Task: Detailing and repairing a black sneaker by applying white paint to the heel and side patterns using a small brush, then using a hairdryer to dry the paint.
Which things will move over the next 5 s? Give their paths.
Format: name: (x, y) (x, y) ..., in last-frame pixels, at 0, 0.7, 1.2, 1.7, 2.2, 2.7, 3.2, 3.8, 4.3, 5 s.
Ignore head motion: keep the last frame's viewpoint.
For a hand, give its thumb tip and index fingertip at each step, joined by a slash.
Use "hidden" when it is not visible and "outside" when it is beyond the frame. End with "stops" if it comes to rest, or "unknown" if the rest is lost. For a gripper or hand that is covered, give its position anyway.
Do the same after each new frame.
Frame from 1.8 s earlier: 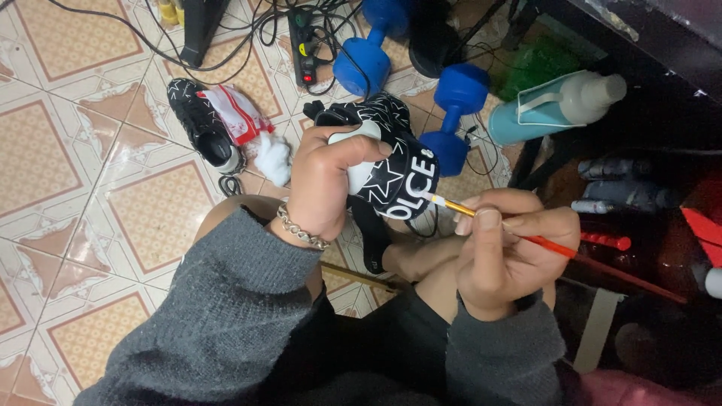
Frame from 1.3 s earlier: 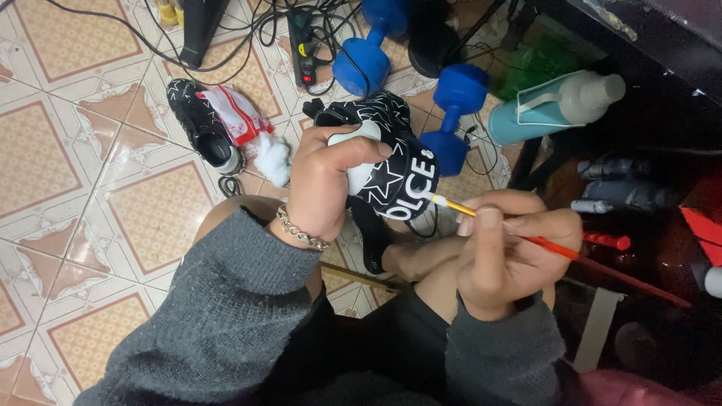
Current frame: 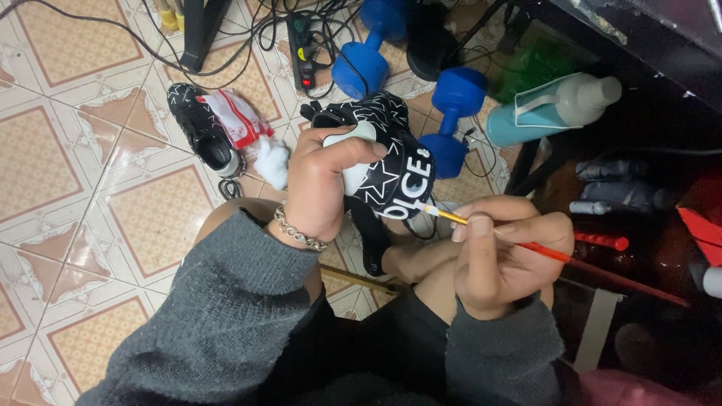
black star-patterned sneaker: (378, 158) (379, 153) (358, 162) (355, 163) (355, 162) (359, 161) (360, 161) (360, 155) (328, 111) (387, 194)
red-handled paintbrush: (536, 248) (576, 220) (548, 211) (497, 233) (491, 225) (476, 219) (476, 217) (487, 222) (529, 227) (534, 245)
left hand: (368, 151)/(378, 146) (366, 169)/(355, 145) (360, 147)/(356, 148) (346, 138)/(346, 133) (329, 116)/(334, 125) (328, 119)/(332, 126) (330, 119)/(334, 127) (321, 111)/(333, 118) (372, 156)/(360, 139) (376, 136)/(372, 155)
right hand: (481, 219)/(512, 231) (531, 178)/(561, 189) (504, 179)/(525, 192) (447, 200)/(466, 215) (443, 192)/(460, 208) (416, 184)/(435, 200) (416, 182)/(434, 198) (433, 187)/(452, 200) (499, 179)/(512, 196) (498, 201)/(513, 226)

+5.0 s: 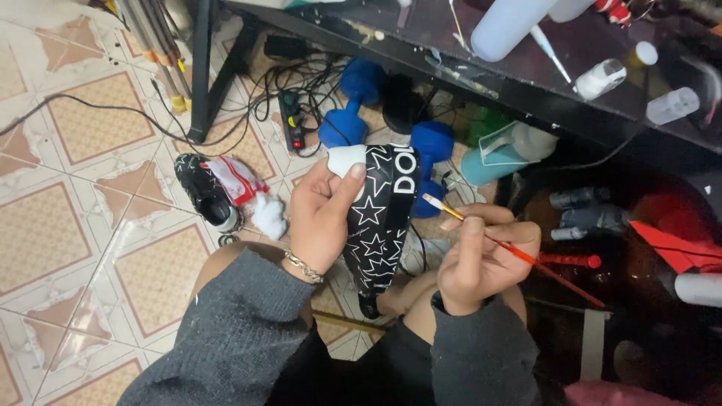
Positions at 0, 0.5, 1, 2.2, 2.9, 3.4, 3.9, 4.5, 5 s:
black star-patterned sneaker: (376, 214) (380, 215) (380, 215) (381, 217) (377, 216) (377, 214) (364, 207) (357, 211) (343, 214)
red-handled paintbrush: (510, 249) (502, 246) (507, 246) (507, 255) (514, 258) (515, 257) (536, 259) (530, 237) hidden
left hand: (361, 165)/(360, 182) (371, 172)/(371, 179) (370, 174)/(373, 176) (368, 174)/(370, 176) (364, 169)/(367, 174) (362, 170)/(365, 174) (344, 165)/(352, 184) (351, 182)/(343, 184) (334, 185)/(339, 182)
right hand: (473, 213)/(490, 235) (456, 212)/(477, 232) (464, 210)/(480, 230) (457, 214)/(476, 235) (464, 218)/(484, 238) (463, 213)/(483, 238) (504, 216)/(517, 241) (502, 199)/(507, 211) unknown

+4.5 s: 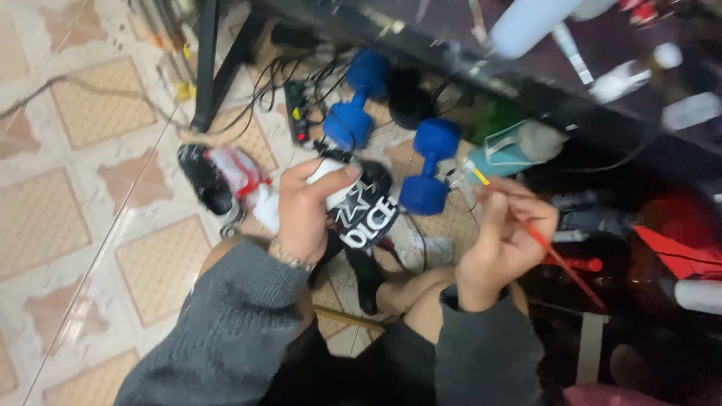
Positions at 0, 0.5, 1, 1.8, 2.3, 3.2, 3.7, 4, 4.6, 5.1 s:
black star-patterned sneaker: (359, 203) (345, 206) (343, 208) (338, 216) (337, 206) (336, 220) (339, 226) stops
cotton swab: (477, 20) (477, 20) (477, 20) (450, 19) (423, 17) (376, 240) (361, 244) stops
left hand: (354, 174)/(345, 176) (336, 177)/(341, 173) (331, 176)/(334, 176) (336, 186)/(331, 184) (333, 177)/(329, 175) (351, 190)/(341, 191) (352, 194)/(347, 194) stops

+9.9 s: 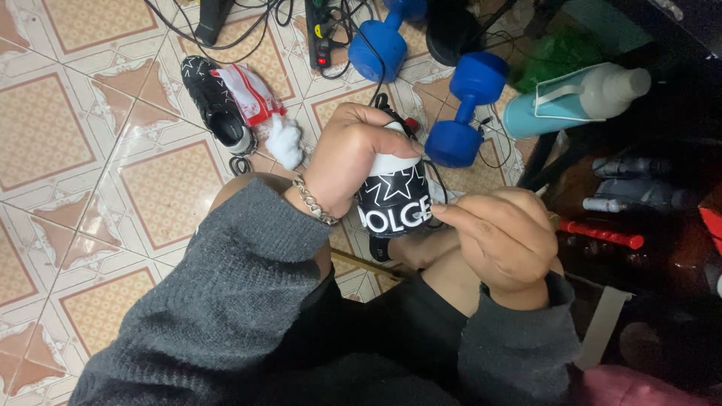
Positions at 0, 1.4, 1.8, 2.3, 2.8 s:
black star-patterned sneaker: (394, 188) (393, 187) (393, 188) (393, 184) (367, 146)
cotton swab: (428, 212) (421, 212) (426, 214) (432, 210) (497, 157)
left hand: (414, 153)/(411, 151) (415, 151)/(411, 149) (415, 150)/(411, 150) (412, 148)/(405, 146) (365, 94)/(352, 99)
right hand: (452, 196)/(438, 207) (457, 210)/(429, 203) (455, 210)/(434, 204) (465, 200)/(444, 203) (501, 163)/(507, 162)

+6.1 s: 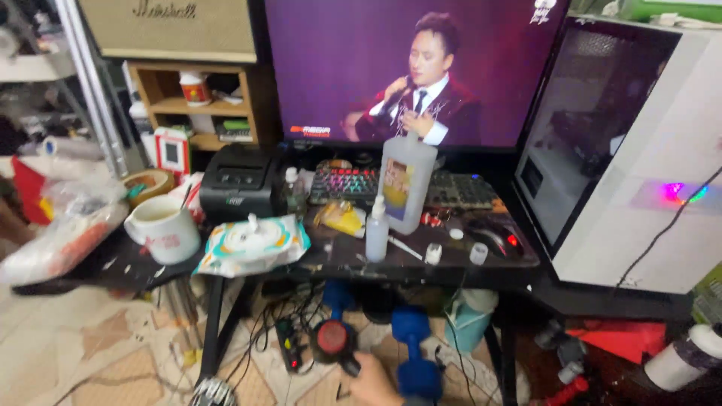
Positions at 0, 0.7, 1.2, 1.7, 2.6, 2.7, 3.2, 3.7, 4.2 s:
black star-patterned sneaker: hidden (276, 315) (262, 316) (264, 318) (264, 318) (264, 318) (266, 319) stops
red and black hairdryer: (335, 344) (390, 330) (400, 340) stops
right hand: (344, 371)/(346, 361) (374, 372)/(376, 352) (379, 378)/(380, 369) (381, 373)/(383, 345) (376, 376)/(379, 349) (377, 375)/(379, 347) (378, 378)/(379, 358) stops

